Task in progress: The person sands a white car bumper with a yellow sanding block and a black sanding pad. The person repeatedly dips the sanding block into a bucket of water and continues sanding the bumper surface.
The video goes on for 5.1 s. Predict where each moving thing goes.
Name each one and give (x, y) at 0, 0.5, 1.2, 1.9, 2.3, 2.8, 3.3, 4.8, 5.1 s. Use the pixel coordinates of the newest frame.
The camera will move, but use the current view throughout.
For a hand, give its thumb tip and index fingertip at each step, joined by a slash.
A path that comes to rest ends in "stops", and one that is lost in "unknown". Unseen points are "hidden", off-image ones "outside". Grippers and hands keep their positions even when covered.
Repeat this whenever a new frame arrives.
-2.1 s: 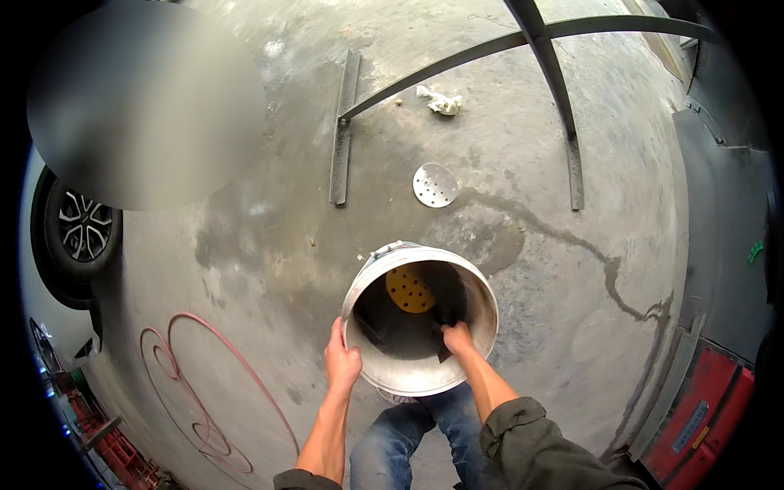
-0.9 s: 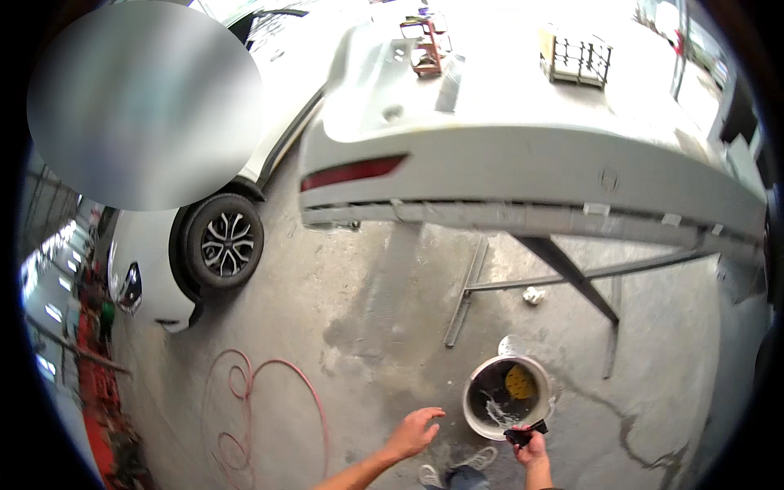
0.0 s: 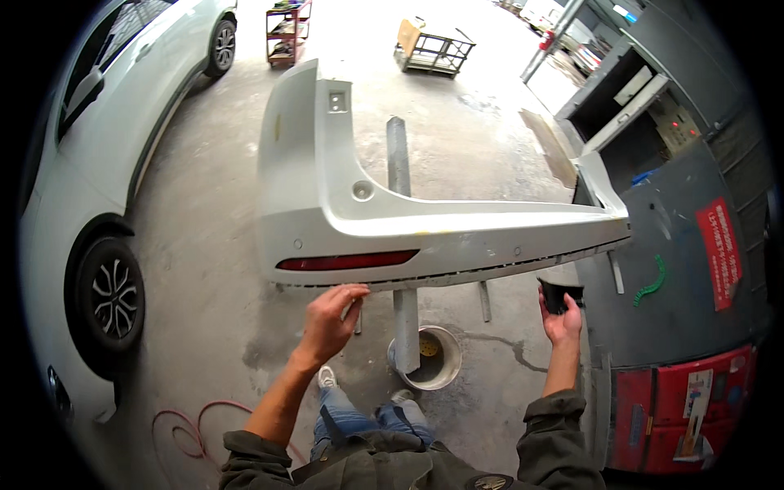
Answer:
yellow perforated sanding disc: (428, 347) (428, 347) (428, 347) (428, 347) (415, 351) (466, 347) (529, 349) (498, 287) (492, 276)
black sandpaper sheet: (560, 296) (515, 222) (571, 278) (432, 388) (423, 369) (466, 369) (546, 370) (475, 302) (390, 245)
left hand: (360, 303)/(365, 293) (364, 257)/(362, 228) (375, 271)/(392, 237) (341, 196)/(336, 172) unknown
right hand: (565, 292)/(549, 283) (516, 221)/(514, 203) (568, 275)/(569, 273) (431, 366)/(426, 376) (417, 360)/(416, 369) (468, 359)/(467, 356) (557, 354)/(551, 351) (508, 284)/(512, 282) (491, 253)/(492, 253)

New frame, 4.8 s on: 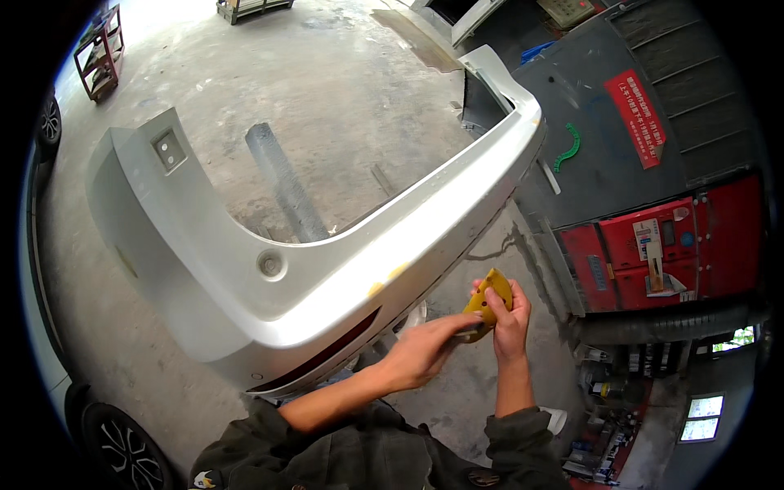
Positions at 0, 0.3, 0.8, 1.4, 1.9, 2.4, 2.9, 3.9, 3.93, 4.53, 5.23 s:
yellow perforated sanding disc: (485, 305) (470, 289) (427, 298) (417, 315) (432, 299) (421, 304) (417, 318) (441, 324) (438, 329) (437, 305) (420, 326)
black sandpaper sheet: (469, 331) (359, 331) (332, 332) (335, 334) (334, 332) (333, 335) (333, 336) (395, 345) (396, 347) (338, 349) (339, 351)
left hand: (455, 345)/(475, 319) (361, 331)/(375, 314) (345, 330)/(355, 314) (350, 333)/(357, 315) (348, 332)/(357, 317) (349, 335)/(356, 317) (350, 333)/(357, 317) (402, 358)/(406, 334) (398, 362)/(404, 336) (345, 353)/(358, 336) (344, 355)/(350, 346)
right hand: (490, 290)/(489, 281) (463, 268)/(459, 259) (406, 259)/(409, 270) (405, 265)/(409, 277) (413, 259)/(417, 273) (411, 264)/(414, 279) (410, 267)/(415, 282) (465, 305)/(444, 285) (461, 302)/(444, 287) (413, 261)/(424, 280) (406, 272)/(414, 288)

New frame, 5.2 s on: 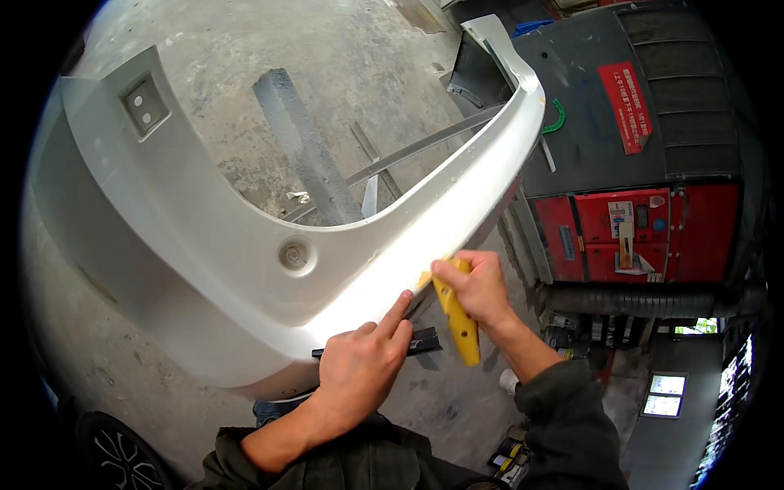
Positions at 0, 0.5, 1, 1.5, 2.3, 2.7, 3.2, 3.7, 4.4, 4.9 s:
yellow perforated sanding disc: (457, 310) (468, 302) (482, 290) (470, 296) (449, 324) (440, 326) (488, 325) (480, 277) (477, 273) (459, 286)
left hand: (382, 351)/(392, 341) (383, 349)/(393, 340) (387, 348)/(392, 342) (387, 350)/(390, 343) (387, 350)/(390, 344) (384, 348)/(391, 341) (384, 345)/(388, 342) (380, 348)/(378, 349) stops
right hand: (441, 253)/(447, 269) (441, 256)/(447, 272) (465, 235)/(468, 256) (451, 249)/(453, 267) (430, 266)/(438, 286) (421, 269)/(430, 288) (478, 269)/(474, 283) (439, 290)/(428, 270) (435, 294)/(419, 270) (436, 294)/(418, 268)

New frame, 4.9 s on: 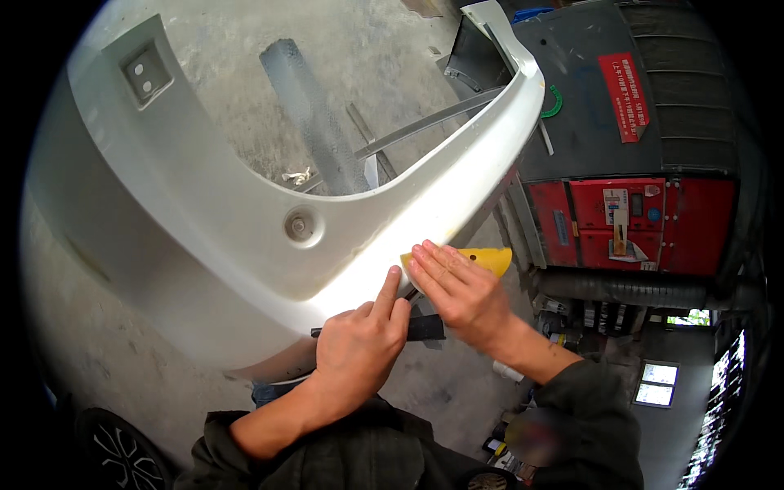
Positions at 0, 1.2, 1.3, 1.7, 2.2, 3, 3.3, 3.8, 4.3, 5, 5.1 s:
yellow perforated sanding disc: (466, 260) (481, 228) (461, 253) (472, 250) (497, 213) (454, 261) (453, 258) (505, 213) (466, 270) (455, 278) (448, 287)
black sandpaper sheet: (380, 330) (378, 332) (379, 335) (379, 331) (378, 332) (376, 334) (374, 335) (372, 337) (390, 317) (386, 323) (386, 324)
left hand: (381, 327)/(385, 322) (381, 328)/(381, 324) (383, 327)/(382, 323) (383, 328)/(383, 321) (381, 326)/(384, 325) (379, 324)/(378, 322) (372, 325)/(377, 327) (375, 323)/(377, 326) (400, 308)/(406, 300) (394, 317)/(399, 312) (394, 317)/(399, 313)
right hand: (442, 267)/(424, 241) (437, 268)/(421, 242) (431, 275)/(414, 250) (443, 257)/(427, 232) (468, 239)/(453, 220) (432, 281)/(416, 261) (430, 286)/(416, 266) (513, 237)/(506, 213) (461, 230)/(462, 234) (435, 233)/(444, 249) (432, 237)/(443, 254)

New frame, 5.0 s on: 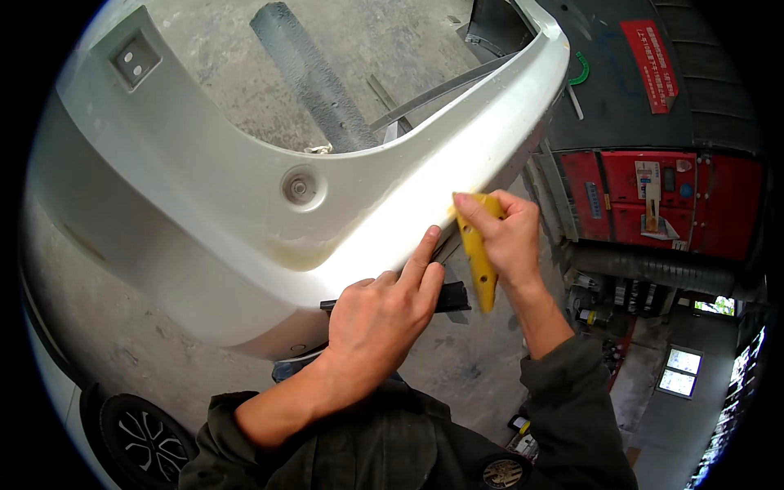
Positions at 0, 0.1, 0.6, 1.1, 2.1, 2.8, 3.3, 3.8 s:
yellow perforated sanding disc: (478, 249) (470, 259) (478, 248) (496, 236) (496, 257) (497, 250) (521, 183) (531, 197)
right hand: (454, 197)/(465, 216) (451, 201)/(464, 221) (451, 204)/(469, 229) (480, 185)/(484, 207) (460, 202)/(475, 224) (467, 199)/(481, 215) (489, 197)/(483, 179) (477, 221)/(464, 198)

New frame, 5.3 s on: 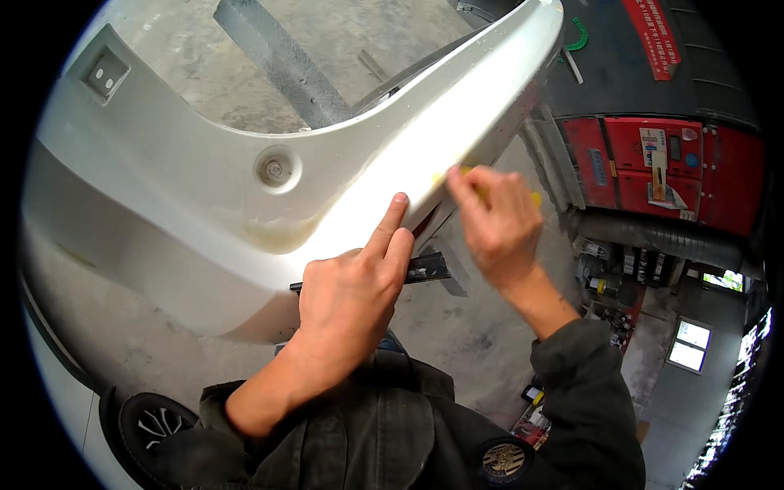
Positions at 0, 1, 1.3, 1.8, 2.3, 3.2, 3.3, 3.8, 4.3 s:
yellow perforated sanding disc: (502, 191) (519, 153) (476, 153) (488, 180) (482, 225) (377, 213) stops
black sandpaper sheet: (372, 276) (375, 271) (375, 270) (369, 270) (401, 228) (510, 221) (517, 226) (431, 237) (386, 214)
left hand: (373, 267)/(383, 259) (375, 264)/(388, 250) (374, 264)/(389, 248) (366, 264)/(382, 252) (395, 232)/(414, 210) (527, 225)/(512, 199) (532, 230)/(521, 211) (335, 149)/(325, 86) (339, 66)/(329, 33)
right hand: (448, 212)/(433, 189) (462, 177)/(456, 172) (472, 168)/(465, 164) (455, 198)/(441, 177) (513, 204)/(510, 190) (487, 270)/(487, 230) (488, 256)/(485, 233) (429, 232)/(426, 236) (380, 210)/(379, 212)

